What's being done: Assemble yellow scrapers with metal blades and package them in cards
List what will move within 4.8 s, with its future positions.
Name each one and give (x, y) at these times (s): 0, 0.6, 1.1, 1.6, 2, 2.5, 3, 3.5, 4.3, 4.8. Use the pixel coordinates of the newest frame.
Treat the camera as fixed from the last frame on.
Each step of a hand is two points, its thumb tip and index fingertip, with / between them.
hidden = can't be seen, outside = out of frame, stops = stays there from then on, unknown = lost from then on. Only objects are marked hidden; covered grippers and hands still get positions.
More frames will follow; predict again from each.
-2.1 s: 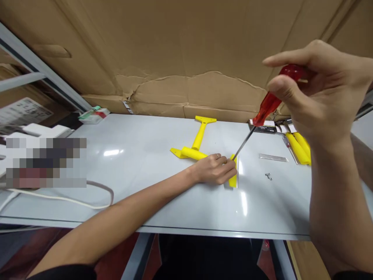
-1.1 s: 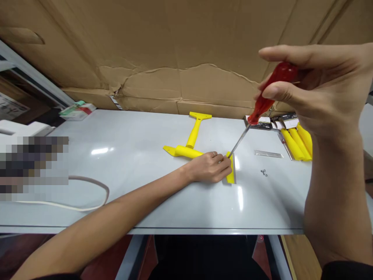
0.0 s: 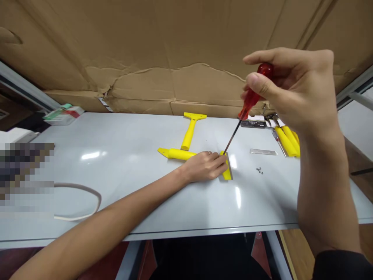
red-handled screwdriver: (240, 107) (234, 107) (221, 111) (239, 143) (216, 179) stops
yellow scraper with blade: (190, 157) (190, 156) (190, 158) (184, 156) (178, 158) (185, 135) (189, 130) (206, 133) (217, 131) (214, 120)
folded packaging card: (254, 122) (254, 122) (249, 123) (247, 123) (246, 123) (249, 113) (226, 152) (228, 172) (237, 156) (240, 136)
left hand: (222, 161)/(220, 166) (222, 160)/(221, 165) (220, 159)/(221, 164) (217, 154)/(222, 154) (212, 152)/(220, 152) (202, 115)/(201, 127) (167, 85)/(171, 101) (192, 110)/(187, 113) (198, 118)/(181, 123) (192, 115)/(177, 119)

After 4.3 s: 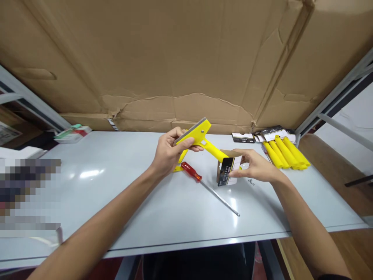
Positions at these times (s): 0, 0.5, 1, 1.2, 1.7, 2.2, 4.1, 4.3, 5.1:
yellow scraper with blade: (210, 148) (207, 139) (218, 147) (222, 150) (223, 156) (242, 160) (292, 152) (285, 150) (283, 149)
folded packaging card: (229, 169) (230, 150) (233, 150) (234, 150) (230, 161) (225, 155) (280, 129) (276, 128) (271, 129)
left hand: (195, 139)/(182, 142) (190, 137)/(178, 139) (203, 145)/(188, 149) (207, 150)/(195, 155) (208, 150)/(202, 152) (211, 157)/(221, 160) (208, 158)/(208, 154) (206, 156)/(207, 153) (246, 162)/(249, 164)
right hand: (229, 173)/(220, 153) (230, 158)/(235, 132) (232, 157)/(238, 148) (232, 158)/(236, 143) (230, 166)/(235, 158) (225, 159)/(234, 135) (281, 137)/(292, 134) (275, 139)/(289, 133) (276, 134)/(282, 136)

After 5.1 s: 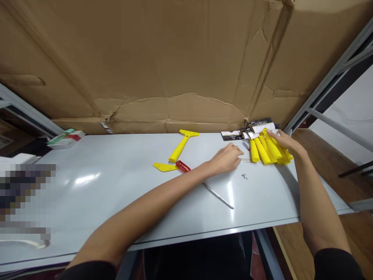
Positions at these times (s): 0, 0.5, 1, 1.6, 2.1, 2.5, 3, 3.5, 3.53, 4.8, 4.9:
red-handled screwdriver: (206, 186) (206, 186) (206, 186) (206, 186) (206, 186) (206, 186) (198, 176) (200, 148) stops
yellow scraper handle: (181, 145) (181, 145) (181, 145) (175, 138) (175, 148) (171, 155) (158, 155) (171, 175) (171, 175) (184, 189) (183, 189)
metal scraper blade: (247, 160) (247, 160) (247, 160) (234, 166) (228, 162) (217, 153) (194, 180) hidden hidden (199, 154) (198, 156)
small blue-handled screwdriver: (247, 147) (253, 150) (234, 149) stops
left hand: (238, 159)/(241, 160) (255, 156)/(255, 155) (218, 147)/(220, 145) (173, 144)/(182, 129) (175, 153)/(192, 141) (178, 154)/(192, 144) (172, 145)/(175, 139) (187, 151)/(188, 154) (188, 153)/(190, 154) (206, 173)/(204, 174) (205, 171)/(203, 172)
right hand: (267, 130)/(273, 132) (272, 131)/(275, 134) (271, 124)/(277, 122) (235, 161)/(234, 157) (237, 162)/(234, 160) (225, 157)/(224, 159) (207, 182)/(203, 179) (208, 148)/(206, 149) (207, 148)/(206, 149) (213, 162)/(215, 165) (213, 166)/(213, 166)

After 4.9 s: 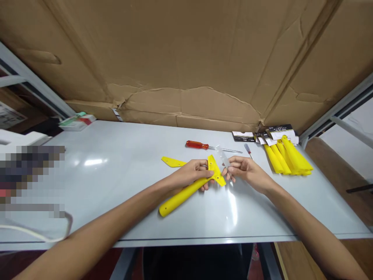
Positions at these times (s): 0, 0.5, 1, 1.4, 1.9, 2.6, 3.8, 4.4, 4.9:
yellow scraper handle: (193, 187) (194, 189) (192, 186) (193, 190) (192, 193) (205, 182) (202, 169) (199, 162) (199, 171)
metal scraper blade: (224, 158) (215, 161) (215, 160) (217, 160) (250, 166) (220, 177) (212, 167) (207, 159) (213, 164)
left hand: (218, 173)/(215, 173) (220, 171)/(216, 167) (217, 163)/(213, 163) (221, 171)/(218, 167) (222, 181)/(215, 179) (220, 181)/(209, 182) (216, 166)/(210, 170) (210, 159)/(206, 166) (217, 169)/(210, 172)
right hand: (227, 168)/(226, 167) (236, 166)/(227, 161) (226, 170)/(223, 164) (228, 171)/(223, 165) (245, 153)/(249, 137) (217, 170)/(224, 176) (222, 169)/(220, 178) (213, 171)/(212, 175) (213, 175)/(213, 180)

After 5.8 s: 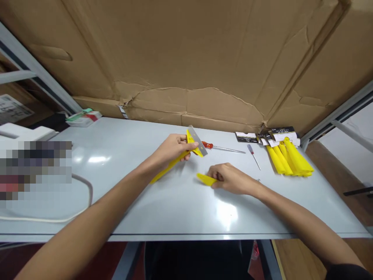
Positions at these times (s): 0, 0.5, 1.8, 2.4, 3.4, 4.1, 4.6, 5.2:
yellow scraper handle: (180, 157) (211, 173) (207, 172) (208, 174) (210, 174) (210, 176) (209, 175) (214, 185)
yellow clamp plate: (207, 180) (225, 171) (218, 169) (220, 172) (221, 172) (221, 172) (221, 171) (230, 183)
metal scraper blade: (198, 140) (220, 173) (223, 169) (225, 171) (227, 172) (226, 171) (226, 170) (236, 183)
left hand: (204, 145)/(199, 150) (222, 177)/(219, 179) (222, 176)/(218, 178) (223, 179)/(221, 181) (226, 177)/(219, 182) (224, 174)/(217, 171) (222, 172)/(214, 168) (231, 187)/(221, 180)
right hand: (212, 186)/(211, 183) (227, 176)/(220, 153) (223, 172)/(217, 169) (225, 172)/(216, 170) (222, 176)/(223, 178) (256, 160)/(257, 166) (258, 174)/(257, 179) (231, 174)/(226, 174)

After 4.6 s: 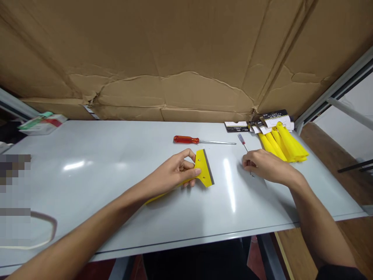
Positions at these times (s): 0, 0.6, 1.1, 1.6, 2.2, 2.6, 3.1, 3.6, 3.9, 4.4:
yellow scraper handle: (190, 175) (196, 187) (197, 185) (196, 184) (198, 180) (198, 180) (199, 185) (198, 190) stops
yellow clamp plate: (203, 169) (214, 182) (214, 183) (212, 180) (207, 177) (207, 176) (208, 181) stops
metal scraper blade: (209, 167) (221, 181) (220, 181) (219, 179) (213, 175) (213, 175) (215, 182) (217, 189) stops
small metal screw: hidden hidden (250, 172) (250, 172) (250, 172) (249, 170) (209, 175) (206, 173) stops
left hand: (205, 170)/(196, 167) (214, 187)/(204, 180) (216, 186)/(205, 179) (213, 185)/(204, 178) (212, 179)/(205, 173) (212, 178)/(204, 171) (212, 185)/(205, 176) (216, 187)/(206, 178) stops
right hand: (249, 166)/(248, 171) (212, 173)/(210, 171) (208, 172)/(212, 175) (216, 161)/(219, 178) (249, 165)/(247, 168) (253, 168)/(252, 173) (215, 177)/(212, 181) (211, 175)/(206, 174) (211, 176)/(208, 178) (212, 178)/(205, 177)

